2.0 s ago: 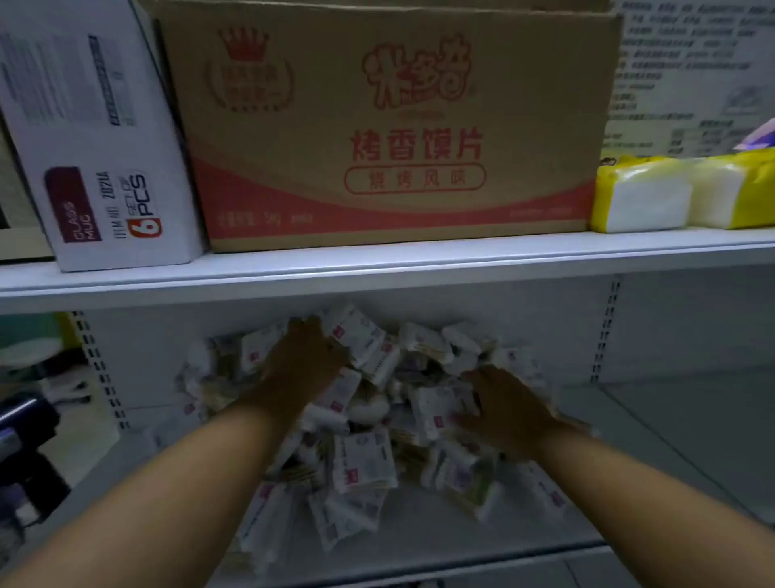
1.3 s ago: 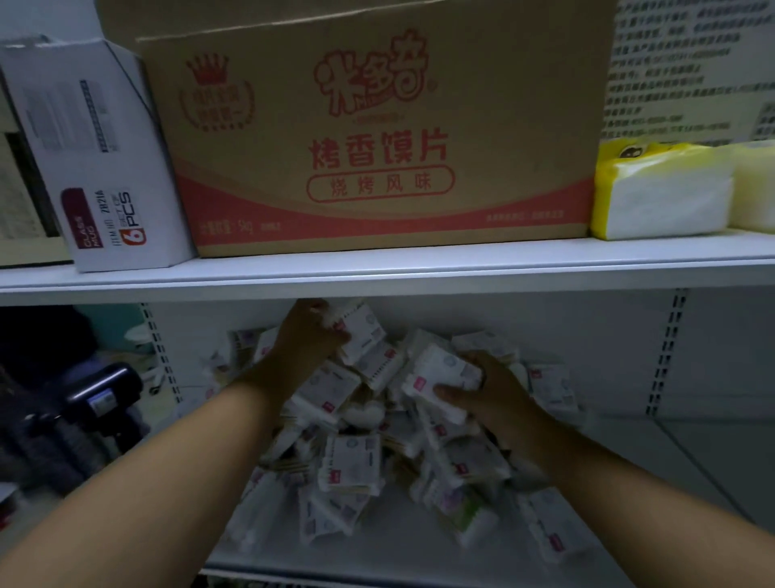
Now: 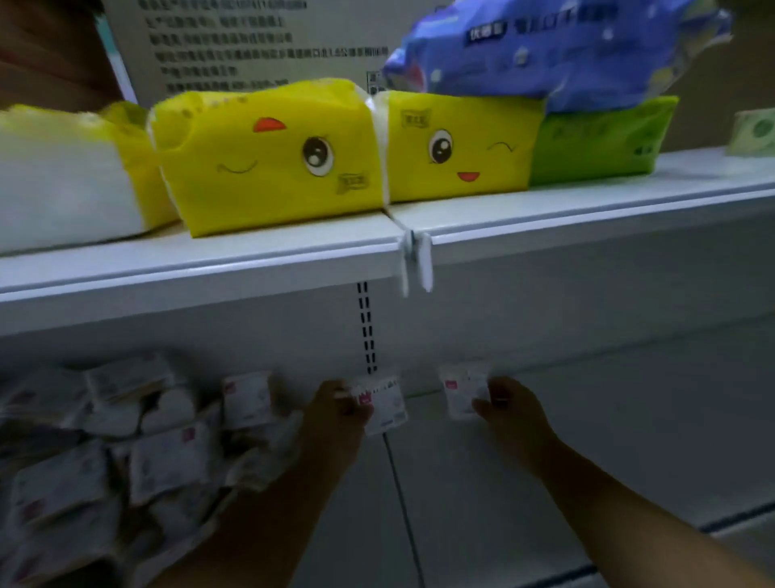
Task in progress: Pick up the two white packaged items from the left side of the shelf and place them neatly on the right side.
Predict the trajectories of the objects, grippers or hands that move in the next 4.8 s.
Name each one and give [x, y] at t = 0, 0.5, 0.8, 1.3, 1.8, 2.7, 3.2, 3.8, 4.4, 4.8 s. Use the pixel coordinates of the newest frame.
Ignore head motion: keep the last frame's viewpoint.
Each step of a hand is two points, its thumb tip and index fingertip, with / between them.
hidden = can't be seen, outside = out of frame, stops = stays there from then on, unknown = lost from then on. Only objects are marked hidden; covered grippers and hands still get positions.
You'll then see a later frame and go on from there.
white cotton swab packet: [380, 404] [393, 383] stops
white cotton swab packet: [466, 390] [440, 372] stops
white cotton swab packet: hidden hidden hidden [45, 397] [45, 397] [33, 387] [79, 406] [363, 404] [491, 376] [496, 368]
white cotton swab packet: [130, 377] [130, 377] [130, 377] [130, 377] [130, 377] [117, 378] [187, 377] [440, 398] [548, 359] [539, 364]
left hand: [379, 404]/[358, 389] [381, 398]/[371, 382] [386, 392]/[374, 374] [352, 402]/[351, 388] [153, 426]/[165, 422] [42, 389]/[55, 407] [67, 417]/[75, 403] [349, 411]/[336, 414] [481, 385]/[480, 388] [489, 366]/[468, 336]
right hand: [475, 399]/[478, 390] [449, 379]/[446, 366] [445, 378]/[449, 363] [457, 355]/[462, 367] [234, 437]/[243, 457] [107, 375]/[108, 401] [185, 381]/[184, 384] [448, 401]/[448, 403] [558, 367]/[559, 367] [550, 366]/[547, 368]

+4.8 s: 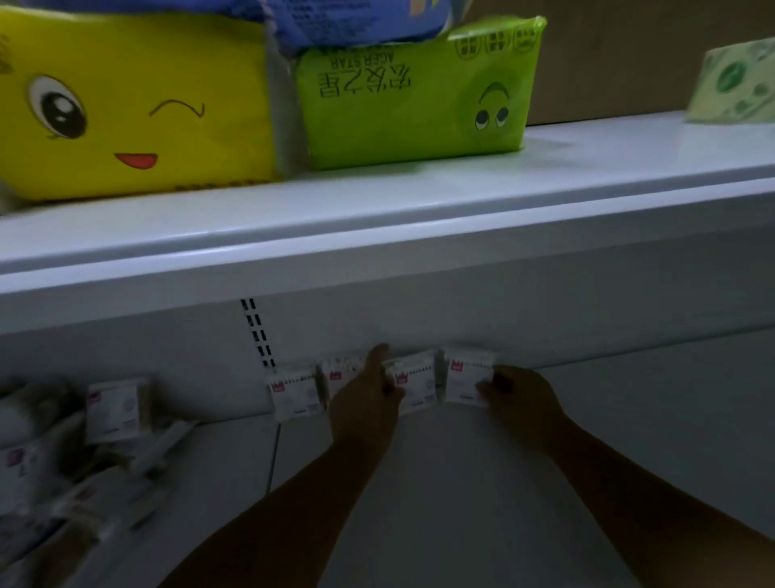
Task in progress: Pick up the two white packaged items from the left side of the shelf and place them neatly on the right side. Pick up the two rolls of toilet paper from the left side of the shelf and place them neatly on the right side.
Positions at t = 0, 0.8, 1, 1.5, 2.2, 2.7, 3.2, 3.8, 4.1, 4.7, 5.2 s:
white cotton swab packet: [469, 377] [452, 370] stops
white cotton swab packet: outside outside outside outside outside outside outside [267, 435] [298, 404] [289, 407] [289, 407]
white cotton swab packet: [17, 475] [17, 475] [17, 475] [17, 475] [32, 473] outside [101, 566] [359, 427] [348, 398] stops
left hand: [402, 380]/[384, 342] [309, 384]/[306, 365] [133, 458]/[148, 452] outside outside outside outside/[1, 472] [269, 430]/[258, 409] [297, 397]/[277, 382] [187, 404]/[190, 383] outside
right hand: [478, 381]/[477, 382] [451, 371]/[450, 384] [306, 413]/[312, 435] outside [12, 497]/[91, 414] outside [121, 540]/[129, 511] [353, 412]/[360, 378] [346, 381]/[345, 351] [248, 392]/[251, 366] [28, 465]/[35, 395]

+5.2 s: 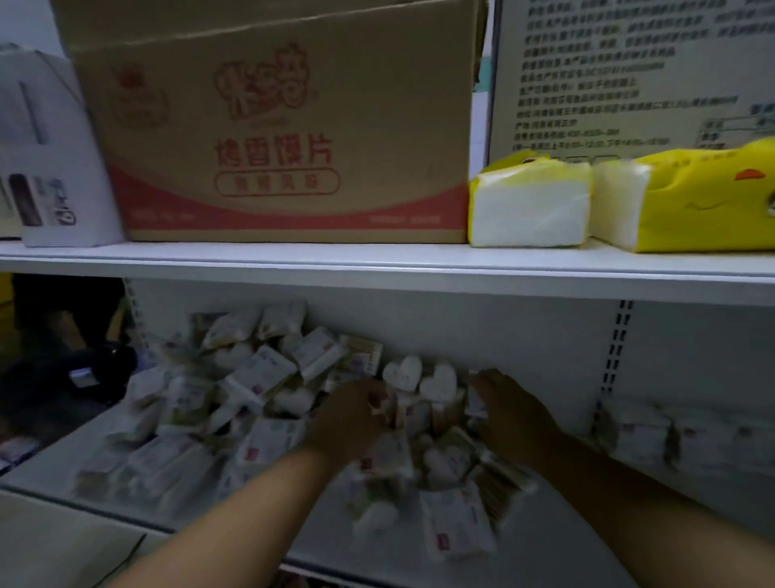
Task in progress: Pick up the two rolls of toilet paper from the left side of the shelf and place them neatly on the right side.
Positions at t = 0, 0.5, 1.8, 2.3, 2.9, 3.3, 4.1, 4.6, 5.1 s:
heart-shaped swab container with purple rose: [402, 373] [411, 380] [430, 405] outside hidden outside outside outside outside
heart-shaped swab container with purple rose: [438, 383] [439, 391] [511, 426] outside hidden outside outside outside outside
left hand: [389, 408]/[395, 404] [415, 389]/[423, 350] [423, 391]/[427, 367] outside unknown
right hand: [465, 413]/[466, 365] [447, 408]/[434, 360] [517, 386]/[537, 393] outside unknown

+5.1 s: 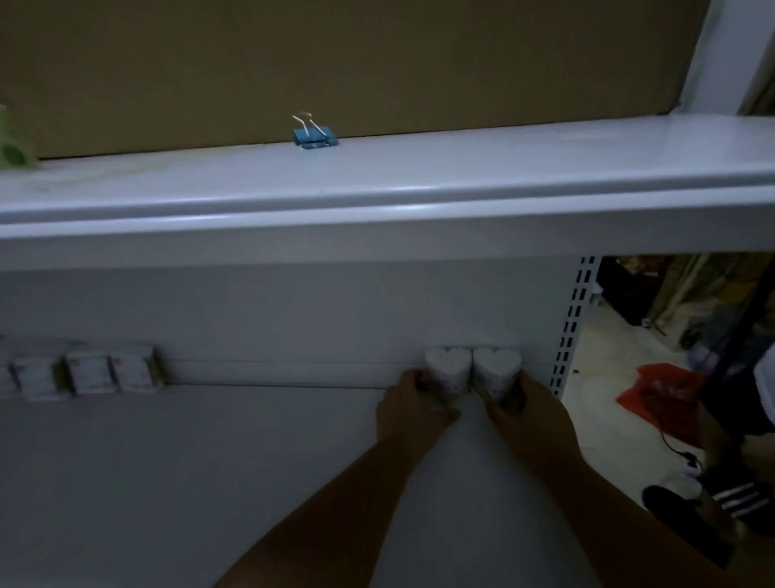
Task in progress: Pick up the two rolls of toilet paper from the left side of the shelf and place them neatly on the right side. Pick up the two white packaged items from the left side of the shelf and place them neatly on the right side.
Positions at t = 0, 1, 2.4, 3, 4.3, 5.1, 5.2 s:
white cotton swab packet: hidden hidden outside outside [26, 386] [44, 377] [44, 377]
left hand: [458, 411]/[422, 373] outside outside outside outside outside outside
right hand: [491, 399]/[499, 380] outside outside outside outside/[1, 385] outside outside

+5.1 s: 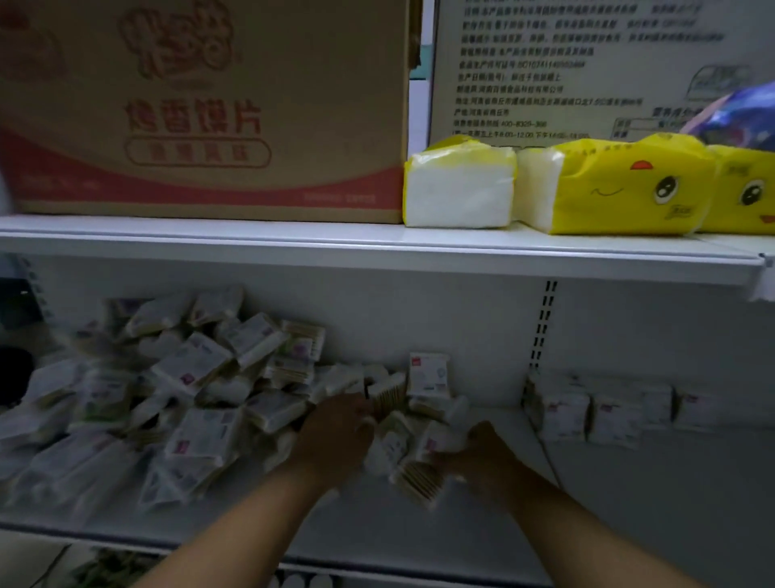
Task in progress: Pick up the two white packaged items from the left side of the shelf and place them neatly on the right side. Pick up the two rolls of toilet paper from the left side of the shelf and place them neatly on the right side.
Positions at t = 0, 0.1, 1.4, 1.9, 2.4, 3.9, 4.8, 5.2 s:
white cotton swab packet: [438, 441] [454, 433] [624, 434] [620, 431] hidden hidden hidden [653, 438]
white cotton swab packet: [191, 363] [191, 363] [191, 363] [191, 363] [191, 363] [202, 355] [391, 424] [560, 466]
white cotton swab packet: [256, 338] [256, 338] [256, 338] [256, 338] [256, 338] [238, 332] [479, 425] [670, 498]
left hand: [370, 414]/[374, 400] [383, 412]/[388, 405] [584, 436]/[555, 416] [584, 429]/[527, 391] [556, 403]/[499, 358] [180, 359]/[174, 359] [387, 398]/[381, 388] [548, 454]/[543, 432]
right hand: [418, 458]/[443, 445] [432, 462]/[473, 437] [631, 444]/[631, 434] [621, 439]/[632, 425] [547, 395]/[561, 406] [232, 337]/[242, 306] [478, 401]/[478, 370] [669, 476]/[676, 462]

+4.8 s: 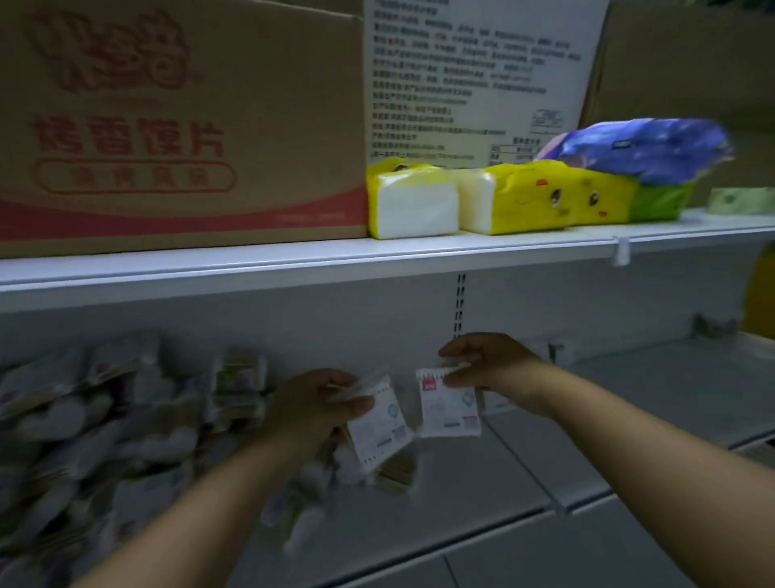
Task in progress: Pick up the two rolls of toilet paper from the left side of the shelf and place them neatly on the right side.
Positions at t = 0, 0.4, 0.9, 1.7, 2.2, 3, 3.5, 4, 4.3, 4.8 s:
white cotton swab packet: [377, 423] [513, 417] [515, 393] [507, 395] [502, 396] [502, 396] [502, 396] [502, 396] hidden hidden
white cotton swab packet: [448, 401] [579, 416] [537, 392] [535, 390] [534, 390] [534, 390] [534, 390] [534, 390] hidden hidden
swab container with purple rose: hidden hidden hidden hidden [239, 376] [242, 358] [447, 385] [702, 402] [728, 382] [704, 342]
swab container with purple rose: hidden hidden hidden hidden [351, 451] [341, 394] [496, 381] [759, 407] [771, 394] [766, 347]
left hand: [368, 400]/[360, 392] [491, 413]/[484, 397] [496, 389]/[488, 376] [410, 376]/[383, 359] [229, 454]/[227, 422] [246, 369]/[226, 348] [465, 386]/[449, 384] [733, 416]/[699, 398] [774, 393]/[728, 383] [722, 358]/[709, 343]
right hand: [444, 382]/[438, 356] [570, 402]/[572, 391] [541, 397]/[535, 380] [464, 386]/[454, 371] [342, 457]/[334, 409] [356, 357]/[330, 386] [526, 340]/[480, 382] [771, 364]/[735, 388] outside/[759, 380] [748, 351]/[755, 342]

